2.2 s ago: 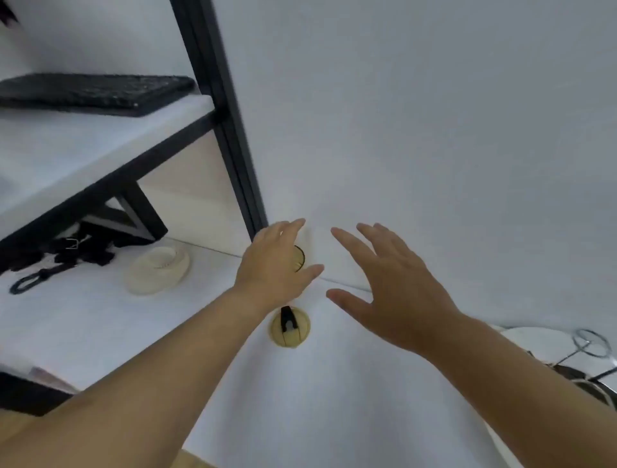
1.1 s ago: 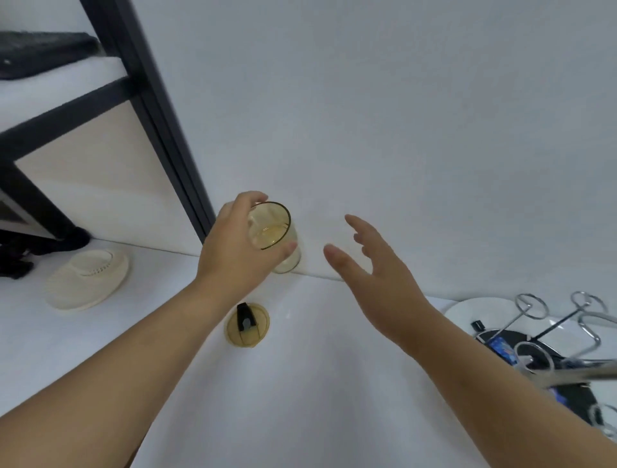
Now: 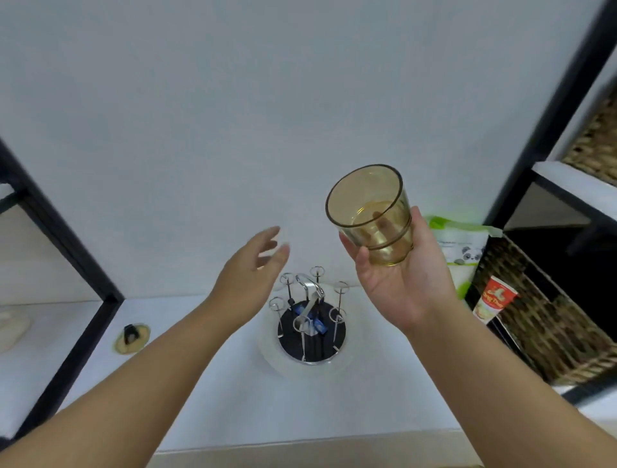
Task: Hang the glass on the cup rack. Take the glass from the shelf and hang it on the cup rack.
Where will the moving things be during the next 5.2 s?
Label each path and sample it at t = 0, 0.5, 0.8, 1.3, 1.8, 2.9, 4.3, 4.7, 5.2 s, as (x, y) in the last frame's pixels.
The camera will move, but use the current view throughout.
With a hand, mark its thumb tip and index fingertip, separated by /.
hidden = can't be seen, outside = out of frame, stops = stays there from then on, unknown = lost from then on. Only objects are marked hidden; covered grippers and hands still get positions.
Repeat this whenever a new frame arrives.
pale yellow glass: (373, 214) (387, 298) (381, 297) (379, 298) (359, 314) (303, 337) (306, 325) hidden hidden
metal cup rack with round base: (310, 326) (310, 326) (310, 326) (310, 326) (313, 328) (309, 327) (318, 309) (318, 309) hidden
left hand: (289, 241)/(283, 223) (297, 318)/(285, 296) (285, 294)/(287, 280) (290, 315)/(289, 305) (286, 312)/(285, 302) (286, 313)/(286, 303) (329, 135)/(336, 140) unknown
right hand: (402, 207)/(360, 209) (408, 287)/(374, 287) (404, 285)/(371, 285) (406, 283)/(382, 286) (384, 288)/(370, 298) (292, 339)/(299, 298) (373, 132)/(397, 158) unknown

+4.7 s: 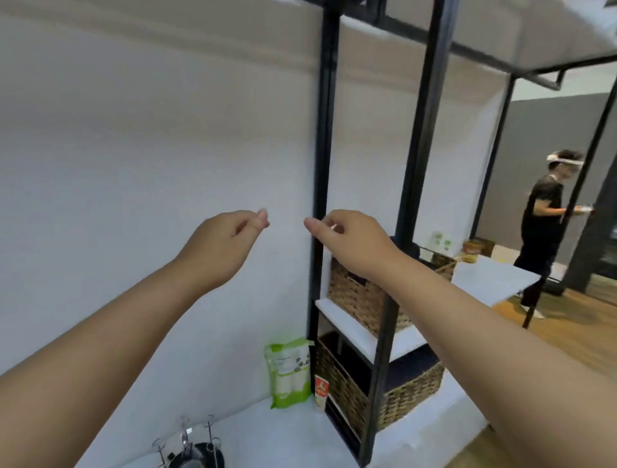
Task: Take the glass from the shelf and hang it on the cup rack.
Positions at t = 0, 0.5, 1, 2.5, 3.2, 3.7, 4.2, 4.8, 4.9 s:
amber Chocolat glass: (470, 252) (470, 252) (470, 252) (470, 252) (473, 249) (491, 237) (547, 210) (613, 209) outside
left hand: (260, 209)/(270, 225) (540, 229)/(532, 244) (551, 261)/(553, 266) (508, 254)/(483, 241) (488, 252)/(466, 244) (505, 240)/(485, 231) (567, 219)/(542, 204) outside/(616, 196) outside
right hand: (307, 215)/(318, 236) (610, 246)/(584, 269) outside (535, 236)/(530, 224) (506, 239)/(504, 231) (515, 229)/(517, 219) (552, 217)/(547, 205) outside/(614, 200) outside

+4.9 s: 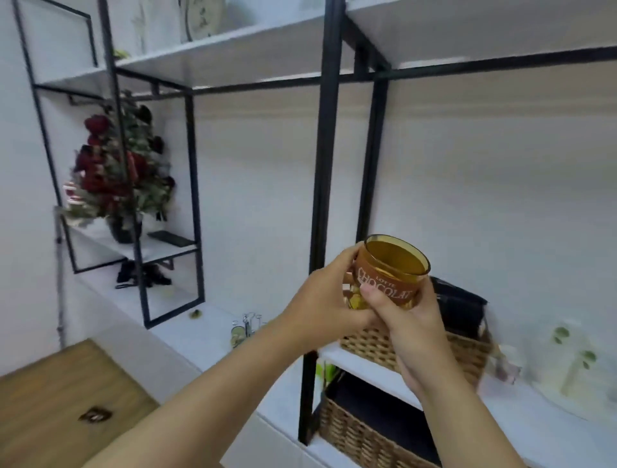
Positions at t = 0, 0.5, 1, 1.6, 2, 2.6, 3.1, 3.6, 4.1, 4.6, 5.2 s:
amber Chocolat glass: (390, 273) (131, 266) (110, 221) (156, 225) (152, 209) (189, 216) (216, 245) (224, 296) (224, 321) (232, 331) (231, 325)
metal cup rack with round base: (252, 328) (252, 328) (252, 328) (252, 328) (252, 328) (252, 328) (252, 328) (252, 328) (246, 336) (246, 345) (246, 344)
left hand: (389, 310)/(378, 247) (81, 276)/(82, 231) (48, 223)/(56, 217) (99, 228)/(100, 222) (123, 215)/(128, 211) (173, 230)/(178, 224) (210, 271)/(210, 252) (228, 330)/(233, 322) (236, 333)/(241, 324) (234, 333)/(237, 321) (234, 329)/(239, 318)
right hand: (363, 290)/(386, 258) (83, 275)/(138, 243) (73, 223)/(111, 202) (134, 223)/(161, 211) (134, 206)/(161, 200) (181, 216)/(204, 212) (208, 250)/(229, 245) (215, 300)/(234, 296) (218, 318)/(239, 322) (233, 326)/(242, 333) (227, 326)/(244, 329)

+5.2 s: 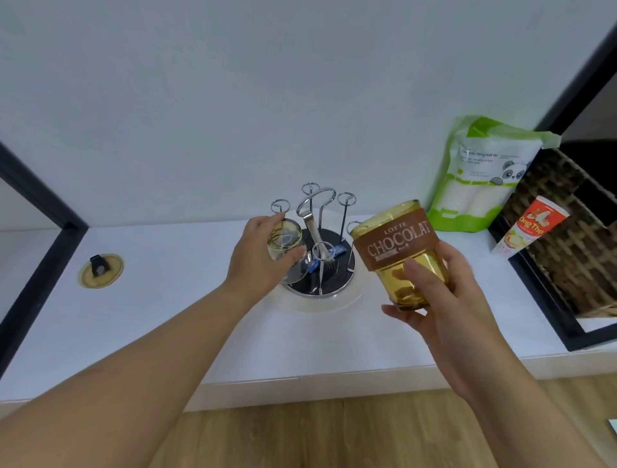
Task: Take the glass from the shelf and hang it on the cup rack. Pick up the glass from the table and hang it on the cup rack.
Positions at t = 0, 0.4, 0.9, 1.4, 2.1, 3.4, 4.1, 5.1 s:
amber Chocolat glass: (400, 255) (385, 229) (319, 244) (305, 262) (305, 270) hidden hidden hidden
left hand: (302, 248)/(282, 215) (294, 242)/(272, 209) (289, 236)/(271, 211) (286, 241)/(268, 211) (287, 246)/(271, 213) unknown
right hand: (412, 269)/(416, 239) (385, 232)/(417, 198) (311, 250)/(321, 179) (296, 266)/(297, 191) (298, 272)/(293, 202) unknown

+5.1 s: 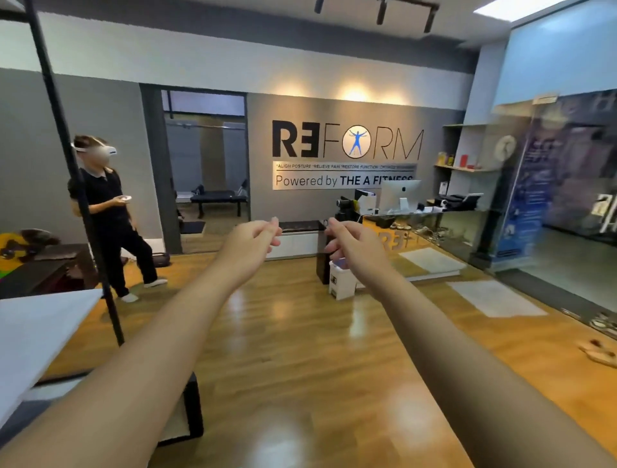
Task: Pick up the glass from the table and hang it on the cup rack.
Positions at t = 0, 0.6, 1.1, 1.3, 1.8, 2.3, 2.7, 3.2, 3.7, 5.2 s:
left hand: (275, 216)/(284, 230) (428, 212)/(434, 222) (549, 219)/(555, 229) (593, 223)/(597, 234) outside outside outside outside outside outside
right hand: (333, 218)/(324, 234) (486, 218)/(474, 230) (598, 227)/(585, 238) outside outside outside outside outside outside outside

